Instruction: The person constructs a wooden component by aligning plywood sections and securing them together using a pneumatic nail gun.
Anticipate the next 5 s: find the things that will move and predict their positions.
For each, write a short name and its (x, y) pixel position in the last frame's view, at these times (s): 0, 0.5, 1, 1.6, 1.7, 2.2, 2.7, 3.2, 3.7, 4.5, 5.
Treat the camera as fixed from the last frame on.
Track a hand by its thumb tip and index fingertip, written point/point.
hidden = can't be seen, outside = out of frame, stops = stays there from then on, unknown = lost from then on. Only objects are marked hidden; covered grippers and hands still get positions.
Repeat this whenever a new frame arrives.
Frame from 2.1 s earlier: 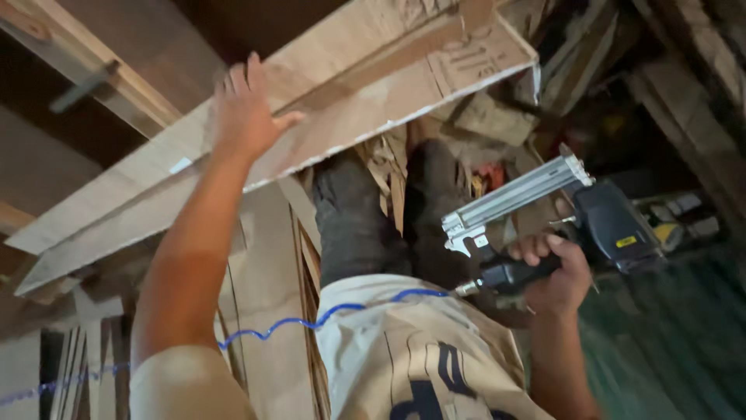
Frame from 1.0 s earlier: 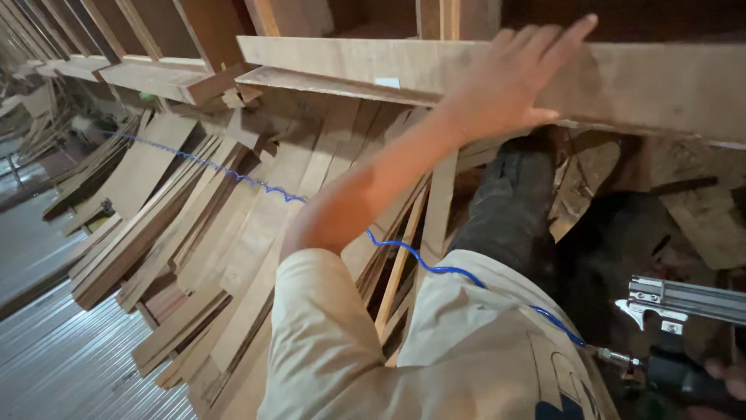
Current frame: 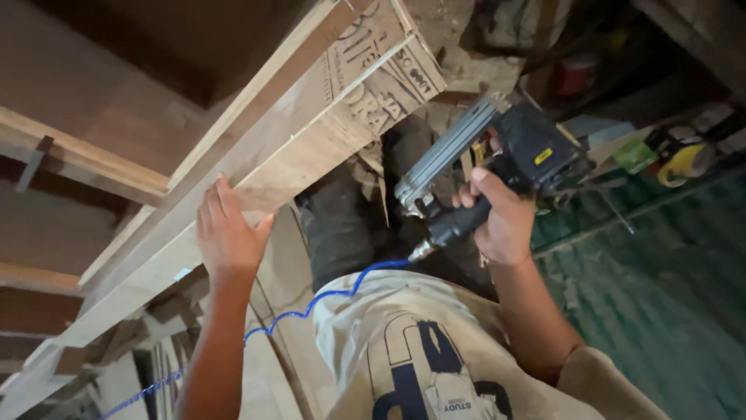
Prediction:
pneumatic nail gun: (501, 157) (481, 119) (480, 115) (472, 109) (472, 111) (490, 106) (487, 112) (464, 124) (504, 140) (457, 169) (423, 184)
long plywood strip: (256, 198) (261, 199) (270, 206) (263, 211) (262, 219) (292, 222) (288, 224) (265, 219) (294, 183) (206, 240) (203, 240)
left hand: (273, 218)/(224, 174) (272, 224)/(226, 185) (277, 227)/(235, 193) (263, 244)/(197, 216) (241, 261)/(169, 240) (220, 278)/(181, 260) (220, 275)/(179, 264) (216, 277)/(165, 258) (234, 244)/(205, 221) (229, 228)/(192, 211) (224, 225)/(170, 213)
right hand: (479, 175)/(488, 147) (441, 128)/(457, 122) (434, 122)/(442, 120) (428, 117)/(436, 117) (430, 119)/(436, 120) (455, 115)/(461, 112) (450, 120)/(454, 123) (425, 131)/(431, 135) (511, 152)/(509, 146) (501, 166)/(500, 184) (457, 189)/(450, 177)

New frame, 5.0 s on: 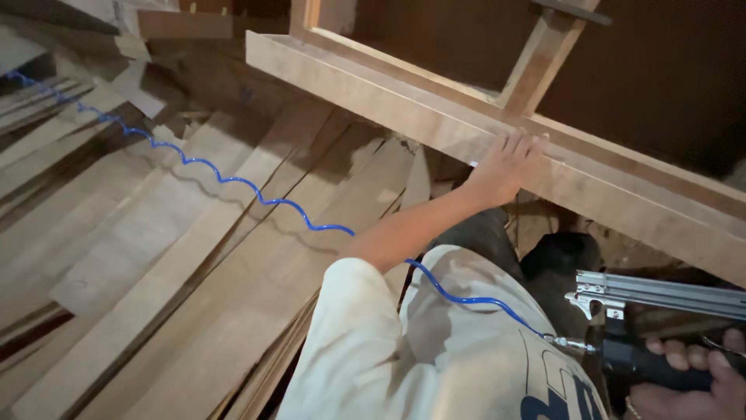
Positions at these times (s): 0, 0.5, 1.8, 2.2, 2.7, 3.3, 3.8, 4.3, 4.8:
pneumatic nail gun: (676, 327) (699, 392) (702, 400) (681, 390) (636, 375) (646, 379) (644, 378) (641, 370) (685, 383)
long plywood strip: (501, 157) (506, 161) (647, 230) (661, 238) (691, 246) (687, 244) (684, 244) (678, 240) (688, 244)
left hand: (525, 172)/(552, 129) (514, 187)/(547, 151) (677, 289)/(735, 248) (646, 276)/(721, 236) (654, 279)/(736, 246) (652, 277)/(733, 245) (651, 278)/(729, 246) (654, 287)/(715, 246) (686, 308)/(724, 261)
right hand: (717, 360)/(718, 349) (687, 397)/(712, 370) (688, 400)/(693, 373) (676, 393)/(664, 364) (629, 375)/(621, 379) (642, 376)/(631, 384) (636, 376)/(632, 379) (635, 369)/(622, 373) (674, 381)/(663, 381)

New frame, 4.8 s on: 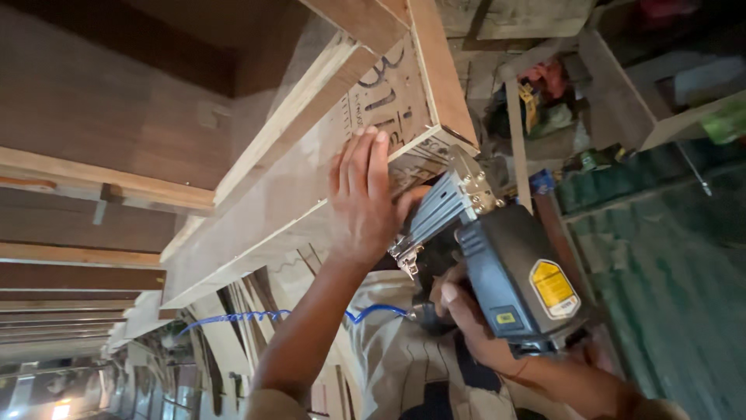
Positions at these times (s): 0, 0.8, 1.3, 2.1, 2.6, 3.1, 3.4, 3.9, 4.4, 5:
pneumatic nail gun: (490, 247) (487, 246) (479, 247) (477, 247) (478, 249) (459, 247) (464, 238) (458, 262) (475, 242) (449, 254)
long plywood strip: (312, 228) (309, 227) (309, 227) (308, 225) (308, 226) (301, 235) (301, 233) (303, 231) (302, 216) (307, 212)
left hand: (426, 185)/(381, 133) (392, 168)/(392, 135) (393, 166)/(392, 135) (390, 168)/(391, 136) (390, 169)/(391, 137) (381, 165)/(369, 127) (387, 162)/(370, 120) (387, 154)/(358, 111) (350, 212)/(291, 177) (327, 223)/(281, 189)
right hand: (449, 292)/(453, 287) (437, 283)/(441, 272) (430, 283)/(435, 281) (424, 277)/(427, 285) (428, 278)/(427, 286) (413, 284)/(407, 266) (416, 273)/(406, 254) (415, 294)/(420, 286) (432, 275)/(432, 282) (408, 288)/(411, 285)

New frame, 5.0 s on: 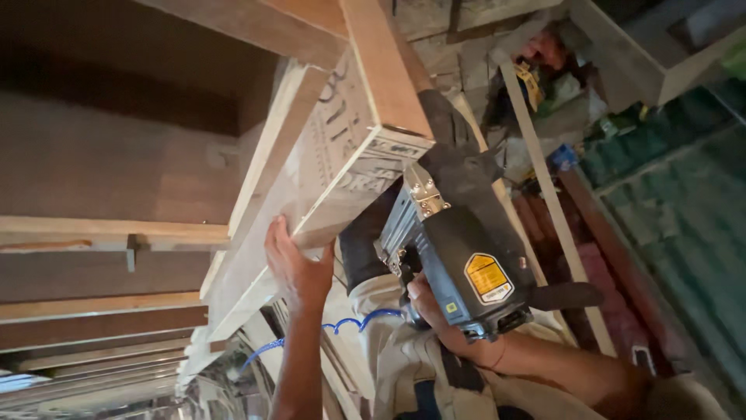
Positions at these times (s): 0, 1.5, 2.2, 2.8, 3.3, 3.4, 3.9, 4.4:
pneumatic nail gun: (449, 251) (435, 250) (435, 252) (427, 246) (430, 246) (430, 246) (431, 245) (428, 253)
left hand: (331, 240)/(280, 216) (316, 246)/(273, 217) (319, 243)/(275, 214) (319, 238)/(277, 212) stops
right hand: (413, 291)/(415, 288) (399, 295)/(402, 284) (398, 303)/(401, 291) (389, 289)/(394, 277) (390, 287)/(391, 273) (393, 285)/(394, 269) (396, 292)/(394, 276) (397, 293)/(398, 284)

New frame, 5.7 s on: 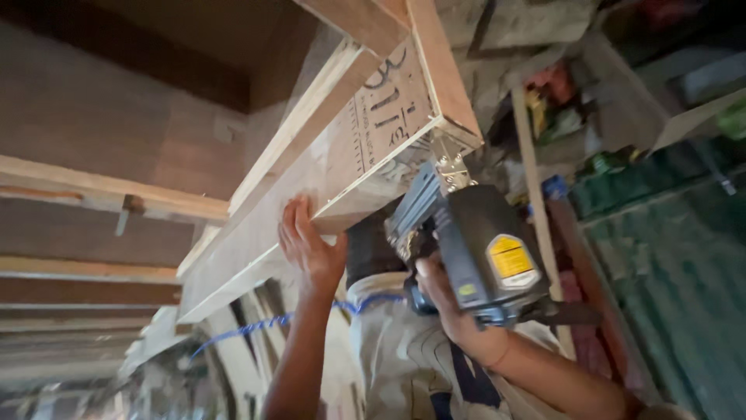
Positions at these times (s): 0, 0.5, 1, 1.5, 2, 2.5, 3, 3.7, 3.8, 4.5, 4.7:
pneumatic nail gun: (466, 233) (543, 233) (487, 236) (481, 244) (479, 244) (462, 248) (452, 252) (449, 250) (451, 250) (427, 273) (428, 266)
long plywood strip: (321, 222) (318, 227) (330, 224) (335, 227) (336, 228) (331, 230) (326, 233) (324, 234) (324, 232) (315, 235) (314, 236)
left hand: (337, 226)/(302, 197) (346, 237)/(285, 216) (316, 247)/(274, 232) stops
right hand: (424, 275)/(425, 275) (515, 264)/(527, 208) (461, 272)/(462, 219) (447, 275)/(455, 225) (442, 272)/(451, 228) (423, 273)/(436, 232) (415, 280)/(430, 240) (409, 273)/(423, 234) (412, 273)/(426, 235) (396, 299)/(402, 279) (395, 292)/(407, 252)

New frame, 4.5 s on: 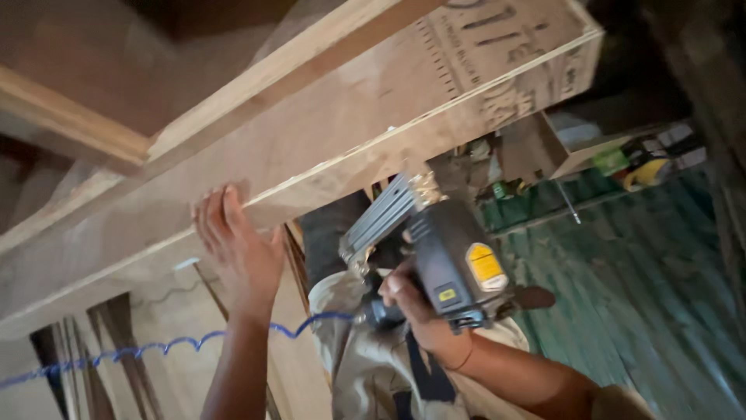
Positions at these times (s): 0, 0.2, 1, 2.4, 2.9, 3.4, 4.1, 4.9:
pneumatic nail gun: (434, 251) (440, 242) (419, 241) (424, 250) (414, 245) (371, 254) (368, 254) (341, 281)
long plywood strip: (286, 201) (284, 202) (289, 199) (287, 197) (265, 199) (252, 213) (260, 212) (254, 216)
left hand: (280, 227)/(231, 187) (279, 226)/(231, 185) (284, 229)/(235, 185) (282, 223)/(235, 179) (247, 241)/(178, 220) (212, 255)/(160, 219) stops
right hand: (394, 281)/(400, 259) (399, 272)/(411, 227) (379, 268)/(392, 225) (384, 278)/(398, 238) (381, 273)/(390, 233) (335, 281)/(346, 241) (333, 282)/(344, 242) (305, 308)/(314, 272)

